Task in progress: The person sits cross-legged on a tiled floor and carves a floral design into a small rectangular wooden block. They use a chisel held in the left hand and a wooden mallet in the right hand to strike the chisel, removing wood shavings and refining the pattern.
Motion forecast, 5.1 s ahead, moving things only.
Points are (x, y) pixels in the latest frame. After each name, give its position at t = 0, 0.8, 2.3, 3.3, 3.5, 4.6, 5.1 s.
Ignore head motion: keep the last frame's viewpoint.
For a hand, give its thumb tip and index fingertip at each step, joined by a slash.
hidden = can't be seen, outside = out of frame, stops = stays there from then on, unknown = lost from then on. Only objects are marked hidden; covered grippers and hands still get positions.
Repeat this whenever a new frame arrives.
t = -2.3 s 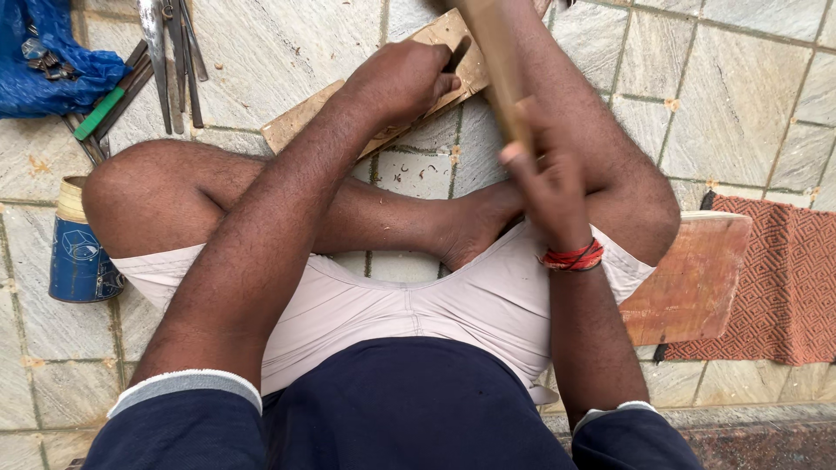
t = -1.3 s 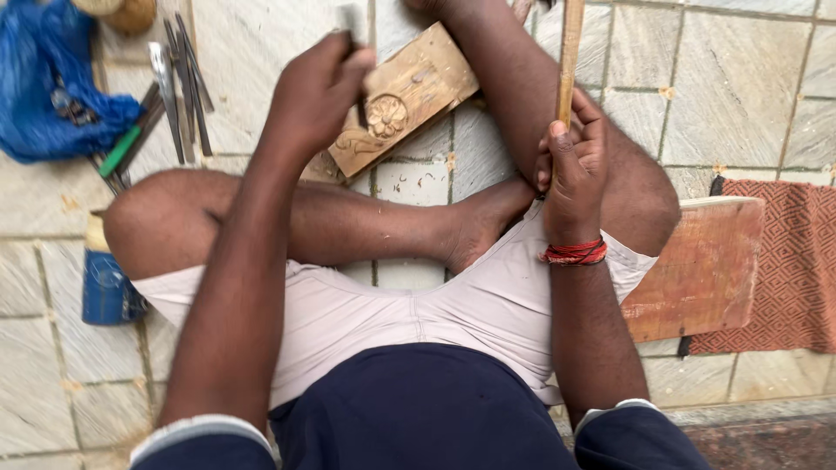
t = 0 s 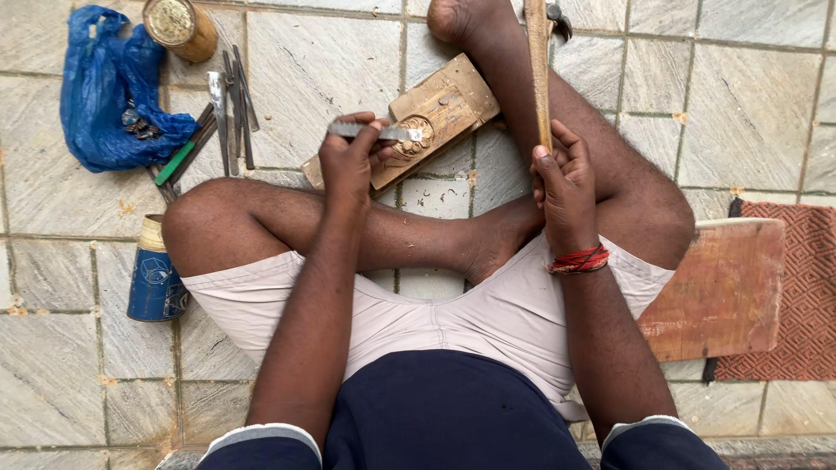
metal carving chisel: (375, 132) (447, 160) (445, 178) (453, 174) stops
flat wooden stick mallet: (539, 76) (515, 145) (476, 218) (499, 218) (496, 229) (487, 240) (481, 219)
left hand: (379, 126)/(374, 119) (445, 193)/(447, 180) (439, 202)/(453, 191) (449, 193)/(462, 181) (450, 197)/(471, 182) stops
right hand: (540, 150)/(550, 126) (531, 187)/(561, 158) (530, 179)/(550, 172) (556, 160)/(573, 156) (545, 170)/(569, 161) (532, 173)/(555, 159) (534, 167)/(561, 158)

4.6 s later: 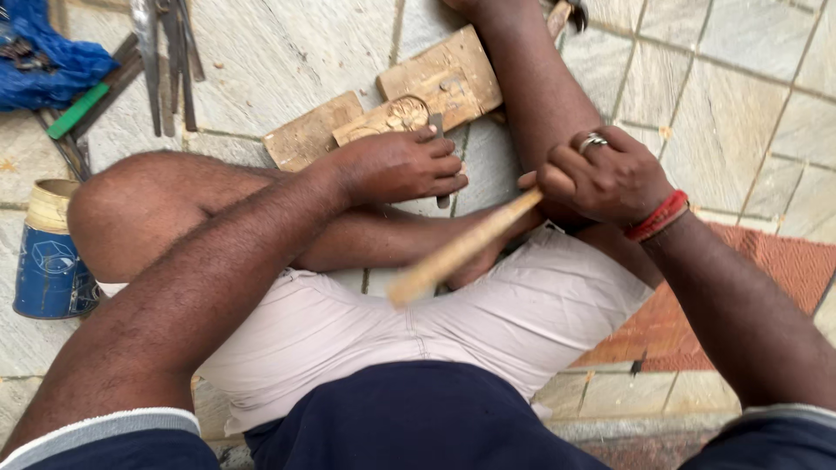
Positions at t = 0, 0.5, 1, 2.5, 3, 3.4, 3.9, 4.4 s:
metal carving chisel: (439, 161) (438, 161) (439, 157) (446, 147) (448, 140) (449, 139) (450, 134) (448, 132)
flat wooden stick mallet: (475, 240) (469, 217) (487, 193) (541, 214) (505, 170) (540, 211) (533, 195) (545, 195)
left hand: (429, 184)/(456, 174) (434, 185)/(459, 168) (437, 179)/(465, 168) (448, 170)/(476, 148) (449, 166)/(478, 140) (451, 158)/(480, 130) (454, 155)/(482, 126) (455, 153)/(479, 120)
right hand: (530, 171)/(557, 159) (531, 165)/(562, 157) (552, 149)/(573, 145) (451, 242)/(433, 228) (458, 221)/(436, 224) (461, 218)/(432, 223) (476, 228)/(450, 229) (474, 209)/(449, 216)

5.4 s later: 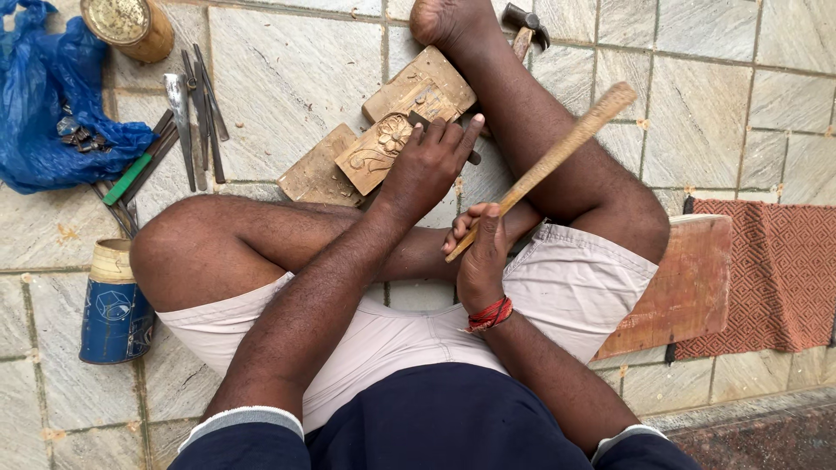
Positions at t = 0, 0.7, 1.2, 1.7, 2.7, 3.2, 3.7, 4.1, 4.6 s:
metal carving chisel: (444, 137) (445, 135) (446, 133) (447, 128) (438, 121) (404, 101) (439, 122) (440, 122) (433, 120)
flat wooden stick mallet: (541, 171) (504, 171) (536, 162) (547, 163) (511, 136) (525, 133) (552, 140) (548, 136) (516, 124)
left hand: (453, 151)/(476, 114) (455, 149)/(476, 110) (460, 148)/(479, 110) (454, 143)/(476, 105) (452, 129)/(470, 86) (412, 110)/(432, 68) (445, 134)/(464, 91) (444, 134)/(462, 89) (442, 128)/(453, 83)
right hand: (498, 209)/(470, 212) (468, 199)/(451, 211) (495, 202)/(467, 208) (493, 194)/(468, 203) (488, 178)/(465, 196) (502, 179)/(473, 194) (517, 187)/(485, 193) (501, 178)/(476, 189) (494, 168)/(470, 186)

